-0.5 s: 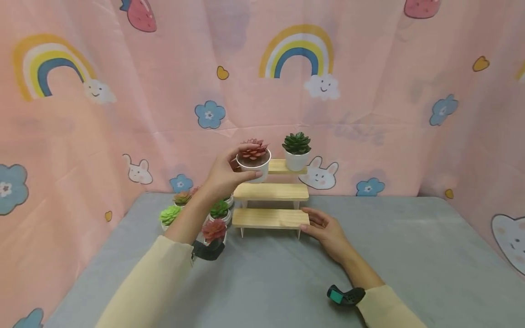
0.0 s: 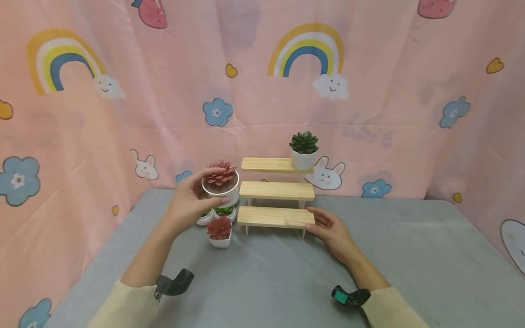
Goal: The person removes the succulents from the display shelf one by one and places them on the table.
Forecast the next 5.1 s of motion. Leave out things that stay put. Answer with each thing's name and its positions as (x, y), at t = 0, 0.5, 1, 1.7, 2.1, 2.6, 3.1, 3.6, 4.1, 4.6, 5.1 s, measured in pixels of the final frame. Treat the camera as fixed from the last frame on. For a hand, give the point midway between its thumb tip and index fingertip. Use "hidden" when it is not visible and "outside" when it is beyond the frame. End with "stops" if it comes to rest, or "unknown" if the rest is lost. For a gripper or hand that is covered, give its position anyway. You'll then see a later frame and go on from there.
red succulent in round white pot: (221, 183) (186, 203) (183, 212) (192, 225) (193, 229) stops
left hand: (235, 185) (201, 204) (198, 214) (207, 226) (208, 231) (209, 230) (206, 224) (218, 201) (261, 173) (293, 152) (313, 146)

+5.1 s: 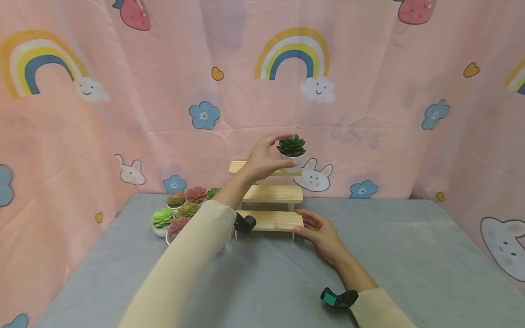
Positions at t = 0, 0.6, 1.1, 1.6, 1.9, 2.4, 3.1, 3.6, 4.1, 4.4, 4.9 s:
dark green succulent in round white pot: (291, 153) (291, 153) (290, 152) (263, 160) (235, 166) (182, 181) (139, 208) (138, 232) (147, 240) stops
left hand: (301, 149) (306, 149) (304, 148) (274, 155) (245, 161) (193, 176) (152, 204) (149, 226) (158, 235) stops

